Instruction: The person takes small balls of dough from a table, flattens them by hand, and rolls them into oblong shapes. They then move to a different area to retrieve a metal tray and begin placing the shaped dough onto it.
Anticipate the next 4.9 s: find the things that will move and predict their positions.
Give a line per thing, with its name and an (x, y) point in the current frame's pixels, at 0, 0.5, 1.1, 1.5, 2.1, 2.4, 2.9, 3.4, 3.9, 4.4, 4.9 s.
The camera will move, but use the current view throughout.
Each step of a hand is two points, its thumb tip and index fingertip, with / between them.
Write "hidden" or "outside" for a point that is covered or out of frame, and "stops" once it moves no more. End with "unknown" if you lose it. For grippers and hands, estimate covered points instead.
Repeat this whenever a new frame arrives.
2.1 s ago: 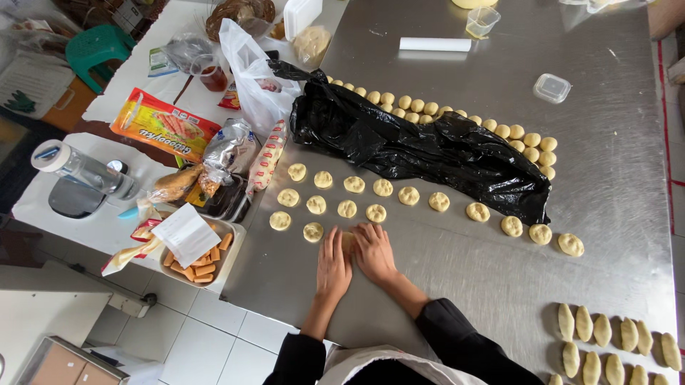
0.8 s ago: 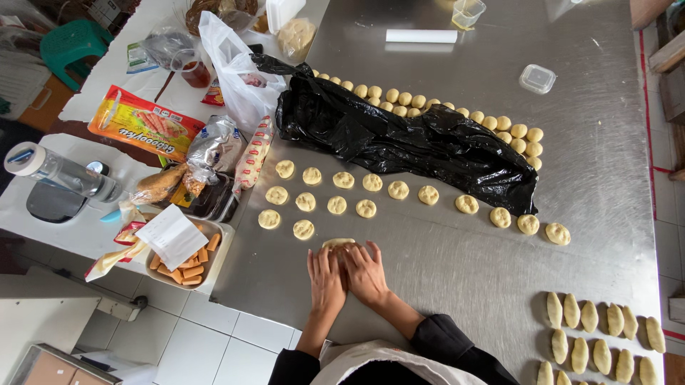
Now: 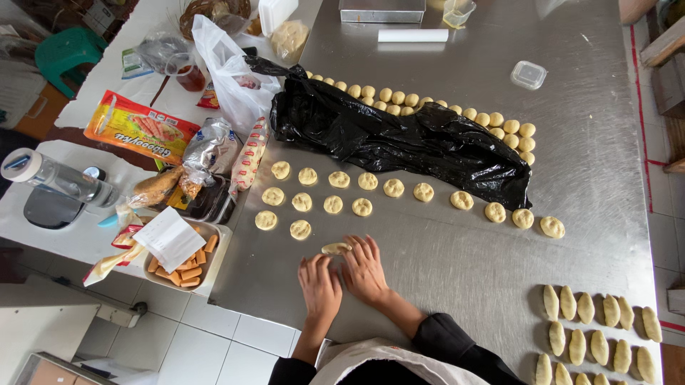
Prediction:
pale dough piece: (336, 248) (328, 267) (503, 300) (526, 361) stops
pale dough piece: (362, 206) (362, 206) (362, 206) (362, 206) (362, 206) (355, 206) (356, 206) (361, 212) (360, 212) (358, 213) (361, 222)
left hand: (334, 268)/(328, 254) (319, 269)/(312, 258) (326, 268)/(318, 259) (342, 270)/(335, 260) (353, 236)/(345, 215) (355, 224)/(351, 207) (359, 221)/(358, 206) (356, 225)/(355, 205) (357, 229)/(355, 212) (357, 237)/(356, 219) (338, 229)/(334, 219)
right hand: (343, 266)/(340, 242) (331, 280)/(322, 249) (494, 304)/(523, 281) (523, 370)/(533, 353) (366, 238)/(363, 220) (363, 220)/(360, 207) (362, 224)/(360, 208) (363, 228)/(361, 207) (362, 231)/(362, 212) (361, 236)/(359, 218) (357, 234)/(355, 201)

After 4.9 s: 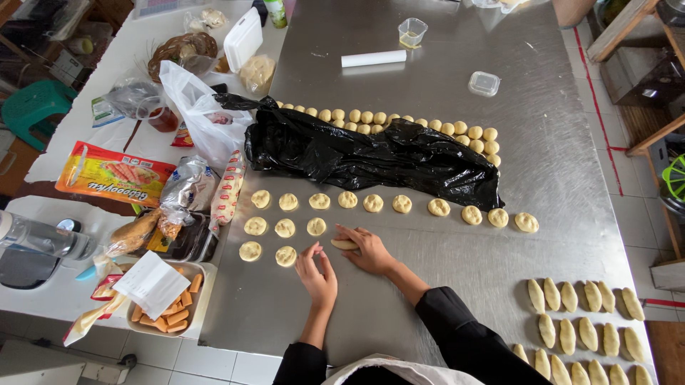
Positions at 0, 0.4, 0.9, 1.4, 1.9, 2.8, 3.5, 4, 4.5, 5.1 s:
pale dough piece: (344, 244) (349, 269) (538, 321) (534, 321) stops
pale dough piece: (316, 227) (316, 227) (316, 227) (316, 227) (315, 229) (311, 233) (314, 232) (314, 231) (306, 232) (327, 265)
left hand: (323, 254)/(318, 244) (318, 257)/(307, 247) (317, 262)/(308, 252) (324, 260)/(316, 250) (322, 249)/(308, 231) (317, 252)/(311, 237) (321, 255)/(313, 237) (323, 257)/(315, 237) (306, 253)/(300, 240) (299, 264)/(287, 253)
right hand: (343, 257)/(336, 225) (347, 281)/(341, 253) (534, 310)/(551, 285) (486, 281)/(489, 271) (330, 246)/(321, 231) (319, 249)/(314, 237) (322, 254)/(316, 237) (324, 253)/(318, 235) (318, 245)/(307, 221) (325, 276)/(315, 250)

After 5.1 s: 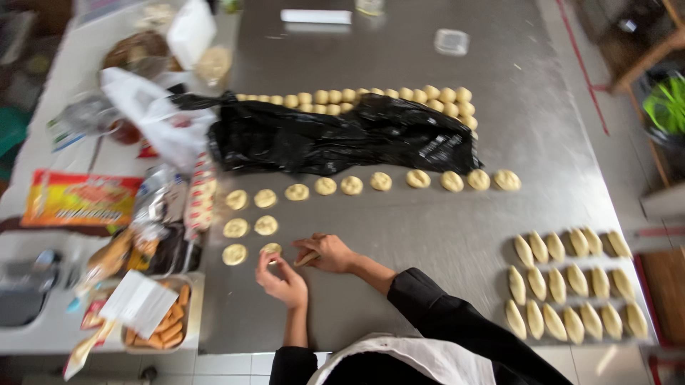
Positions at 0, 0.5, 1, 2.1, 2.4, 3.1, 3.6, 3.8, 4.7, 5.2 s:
pale dough piece: (307, 257) (511, 247) hidden (496, 246) stops
pale dough piece: (271, 252) (271, 252) (271, 252) (364, 243) (363, 239) (364, 244) (363, 248) (363, 246) (364, 288) (411, 282)
left hand: (279, 259)/(264, 250) (280, 262)/(268, 252) (277, 267)/(267, 258) (358, 245)/(359, 238) (366, 262)/(364, 243) (366, 268)/(362, 249) (364, 276)/(361, 253) (364, 279)/(362, 256) (337, 273)/(338, 262) (340, 273)/(339, 262)
right hand: (307, 267)/(293, 242) (504, 250)/(524, 222) (484, 250)/(486, 232) (370, 244)/(365, 235) (375, 259)/(367, 241) (376, 270)/(367, 249) (380, 273)/(369, 251) (376, 274)/(366, 253) (366, 301)/(354, 262) (414, 294)/(413, 261)

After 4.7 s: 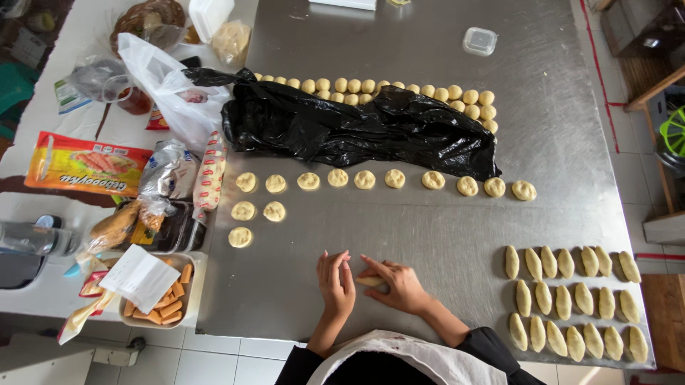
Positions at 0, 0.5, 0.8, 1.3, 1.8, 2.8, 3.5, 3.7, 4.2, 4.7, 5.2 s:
pale dough piece: (369, 280) (417, 280) (506, 308) (501, 315) stops
pale dough piece: (240, 237) (240, 237) (240, 237) (240, 237) (234, 231) (384, 226) (378, 228) (379, 230) (382, 232) (382, 241) (383, 273)
left hand: (344, 263)/(346, 252) (347, 262)/(347, 252) (348, 262)/(345, 250) (299, 251)/(289, 239) (241, 230)/(232, 229) (380, 244)/(379, 228) (377, 250)/(374, 231) (380, 259)/(378, 238) (380, 262)/(378, 240) (368, 261)/(366, 250) (357, 263)/(352, 252)
right hand: (370, 293)/(362, 254) (419, 292)/(422, 259) (506, 303)/(520, 280) (474, 284)/(483, 270) (316, 266)/(305, 250) (389, 243)/(385, 227) (385, 252)/(381, 231) (387, 260)/(383, 237) (388, 262)/(384, 239) (391, 253)/(389, 223) (374, 279)/(366, 246)

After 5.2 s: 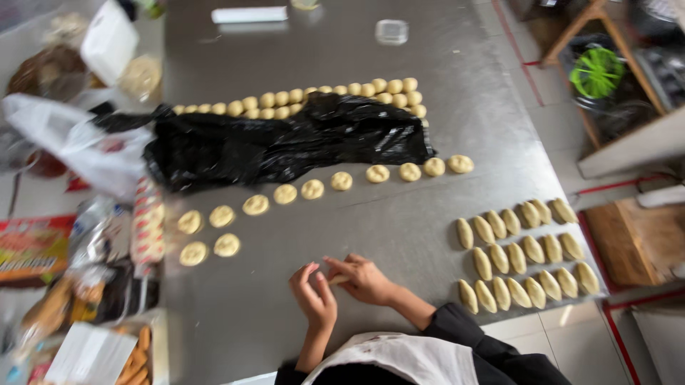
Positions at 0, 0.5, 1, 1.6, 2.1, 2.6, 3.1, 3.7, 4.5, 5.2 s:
pale dough piece: (338, 279) (550, 169) stops
pale dough piece: (460, 164) (460, 164) (457, 160) (371, 233) (365, 232) (367, 230) (372, 235) (371, 239) (358, 255) (373, 277)
left hand: (319, 274)/(311, 264) (318, 273)/(311, 263) (328, 266)/(321, 255) (381, 252)/(367, 222) (369, 237)/(357, 217) (367, 250)/(363, 236) (375, 261)/(370, 241) (373, 269)/(368, 246) (349, 264)/(345, 252) (347, 264)/(345, 253)
right hand: (341, 284)/(324, 254) (540, 173)/(570, 147) (462, 159)/(458, 153) (374, 223)/(369, 214) (378, 237)/(373, 218) (372, 258)/(368, 240) (376, 265)/(373, 242) (381, 268)/(378, 244) (366, 272)/(365, 234) (371, 282)/(365, 266)

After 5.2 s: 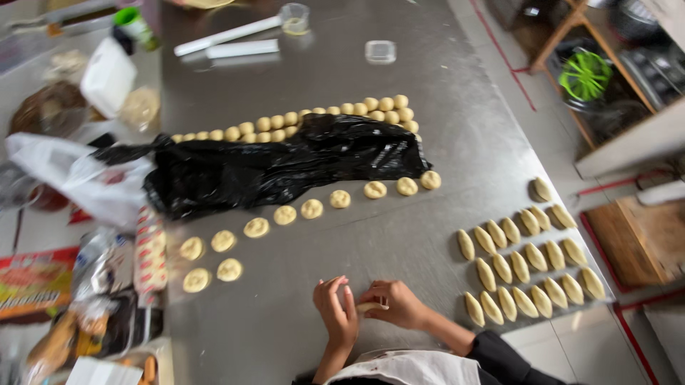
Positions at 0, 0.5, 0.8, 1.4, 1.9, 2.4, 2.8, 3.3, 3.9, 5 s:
pale dough piece: (371, 307) (516, 172) (519, 180) (519, 180) (519, 180) (519, 180) (519, 180) (519, 180) (519, 180) hidden
pale dough piece: (430, 180) (430, 180) (430, 180) (388, 234) (367, 239) (366, 258) (373, 262) (377, 269) (376, 278) (498, 184)
left hand: (347, 289)/(343, 278) (347, 288)/(342, 278) (350, 288)/(346, 277) (366, 273)/(355, 254) (379, 275)/(363, 243) (366, 260)/(363, 251) (377, 276)/(369, 260) (383, 293)/(378, 273) (382, 306)/(378, 286) (355, 301)/(348, 289)
right hand: (373, 305)/(365, 289) (514, 168)/(521, 169) (471, 177)/(476, 171) (397, 223)/(399, 212) (381, 266)/(373, 246) (372, 257)/(368, 248) (383, 277)/(379, 258) (392, 296)/(384, 276) (391, 302)/(382, 285) (493, 190)/(508, 167)

